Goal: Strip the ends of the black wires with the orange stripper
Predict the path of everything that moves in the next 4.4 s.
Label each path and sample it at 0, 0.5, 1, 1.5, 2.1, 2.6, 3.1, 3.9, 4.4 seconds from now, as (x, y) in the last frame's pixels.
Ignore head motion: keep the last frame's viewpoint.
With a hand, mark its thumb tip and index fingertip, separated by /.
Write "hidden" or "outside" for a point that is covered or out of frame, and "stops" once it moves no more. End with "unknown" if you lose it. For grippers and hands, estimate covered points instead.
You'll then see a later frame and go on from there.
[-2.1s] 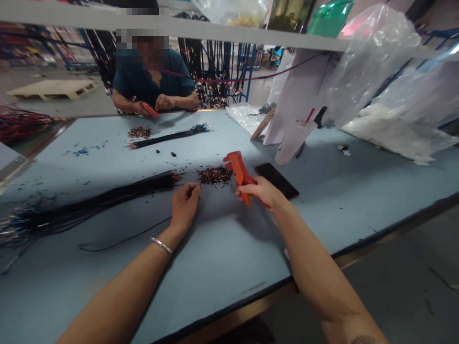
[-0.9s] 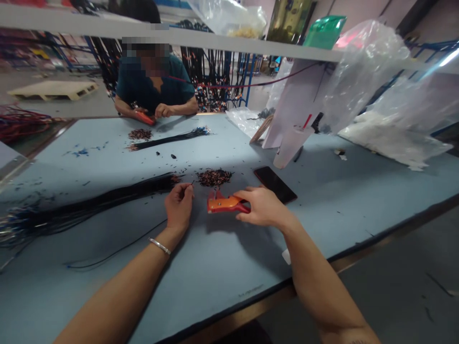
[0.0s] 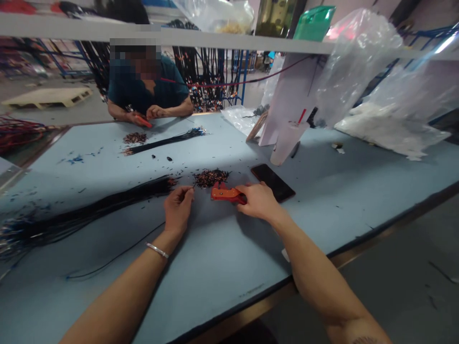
orange wire stripper: (229, 195) (228, 196) (227, 182) (221, 195) (224, 196) (229, 195) (229, 196) (229, 198) (232, 202)
single black wire: (135, 244) (134, 245) (136, 241) (140, 241) (140, 240) (142, 238) stops
left hand: (193, 189)/(195, 192) (193, 190)/(195, 191) (194, 191)/(196, 192) (198, 192)/(199, 197) (198, 192)/(199, 197) (201, 192)/(203, 194) (203, 193)/(206, 195) (203, 197)/(207, 199) (203, 203)/(207, 205)
right hand: (238, 202)/(237, 195) (237, 205)/(236, 197) (229, 199)/(228, 195) (224, 206)/(216, 202) (231, 210)/(221, 205) (238, 210)/(225, 206) (242, 213)/(226, 207) (242, 218)/(225, 210) (246, 224)/(227, 215)

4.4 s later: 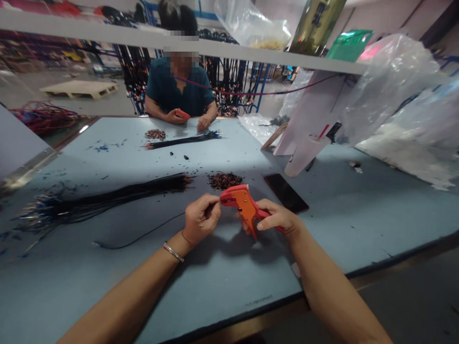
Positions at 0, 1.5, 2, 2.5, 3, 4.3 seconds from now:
right hand: (260, 230)/(240, 218) (245, 225)/(240, 220) (250, 226)/(239, 221) stops

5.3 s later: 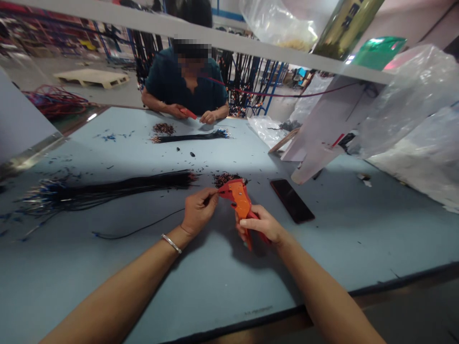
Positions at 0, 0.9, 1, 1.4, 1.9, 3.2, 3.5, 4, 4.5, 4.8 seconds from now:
orange wire stripper: (242, 204) (239, 204) (243, 201) (245, 200) (244, 201) (230, 206) stops
single black wire: (158, 222) (158, 221) (157, 221) (156, 221) (162, 220) (170, 220) stops
left hand: (217, 194)/(222, 196) (217, 192)/(219, 194) (216, 192)/(218, 194) (215, 191)/(216, 195) (221, 198)/(222, 203) (229, 206)/(226, 208) (230, 207)/(230, 206) (230, 210)/(227, 211) stops
right hand: (239, 223)/(240, 223) (232, 216)/(237, 219) (238, 213)/(240, 213) (244, 211)/(238, 209) (241, 214)/(236, 210) (239, 217)/(235, 200) stops

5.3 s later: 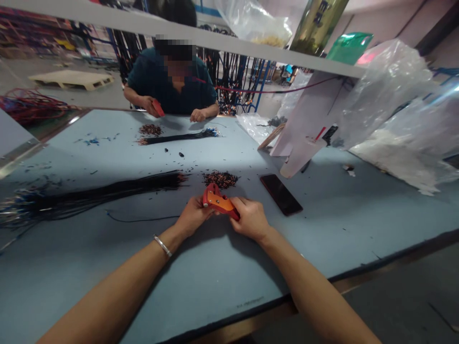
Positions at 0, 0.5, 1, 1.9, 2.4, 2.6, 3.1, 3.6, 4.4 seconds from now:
orange wire stripper: (222, 203) (222, 200) (222, 199) (237, 190) (254, 183) (249, 190) (227, 202) (224, 202) (248, 202)
single black wire: (161, 218) (161, 217) (143, 225) (138, 231) (139, 230) (137, 230) stops
left hand: (222, 204)/(218, 211) (220, 204)/(217, 209) (202, 191)/(206, 191) (201, 189)/(204, 190) (202, 190)/(205, 193) (200, 188)/(202, 190) (196, 187)/(199, 188) (195, 187)/(198, 188) (199, 188)/(202, 189)
right hand: (232, 214)/(228, 205) (231, 211)/(229, 205) (232, 208)/(228, 195) (240, 195)/(227, 197) (255, 197)/(244, 191) (248, 208)/(244, 201) (232, 211)/(223, 212) (227, 200)/(220, 205) (250, 209)/(246, 211)

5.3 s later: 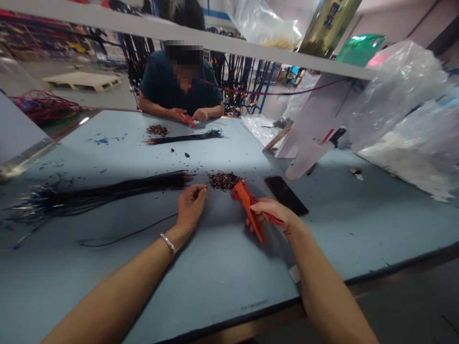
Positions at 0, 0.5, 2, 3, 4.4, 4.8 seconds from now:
orange wire stripper: (248, 204) (261, 185) (248, 188) (238, 198) (235, 203) (236, 202)
single black wire: (145, 228) (153, 224) (154, 222) (159, 218) stops
left hand: (206, 189)/(208, 191) (215, 196)/(218, 196) (217, 194)/(219, 194) (214, 193)/(215, 197) (212, 190)/(213, 192) (215, 194)/(216, 198)
right hand: (250, 208)/(247, 212) (262, 192)/(256, 190) (251, 207)/(240, 192) (238, 217)/(231, 209) stops

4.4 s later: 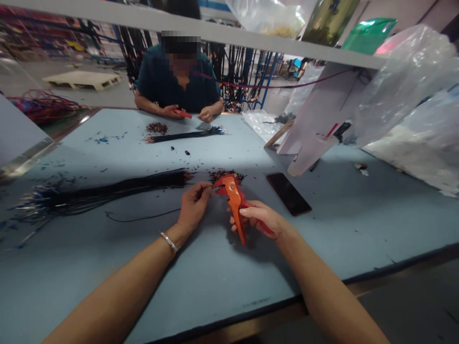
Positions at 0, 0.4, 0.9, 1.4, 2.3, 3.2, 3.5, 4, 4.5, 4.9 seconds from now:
orange wire stripper: (236, 201) (237, 200) (238, 199) (241, 201) (243, 202) (246, 203) (245, 202) stops
left hand: (212, 188)/(214, 190) (216, 192)/(217, 196) (215, 191)/(217, 194) (216, 191)/(218, 196) (214, 194)/(217, 196) (216, 197)/(220, 197) (215, 196)/(218, 197) stops
right hand: (240, 213)/(230, 211) (238, 211)/(232, 210) (242, 211)/(233, 209) (247, 213)/(236, 213) (252, 220)/(234, 216) (254, 223)/(239, 219) (250, 218)/(240, 219) (250, 216)/(242, 220) (249, 217)/(242, 219) (243, 214)/(241, 220)

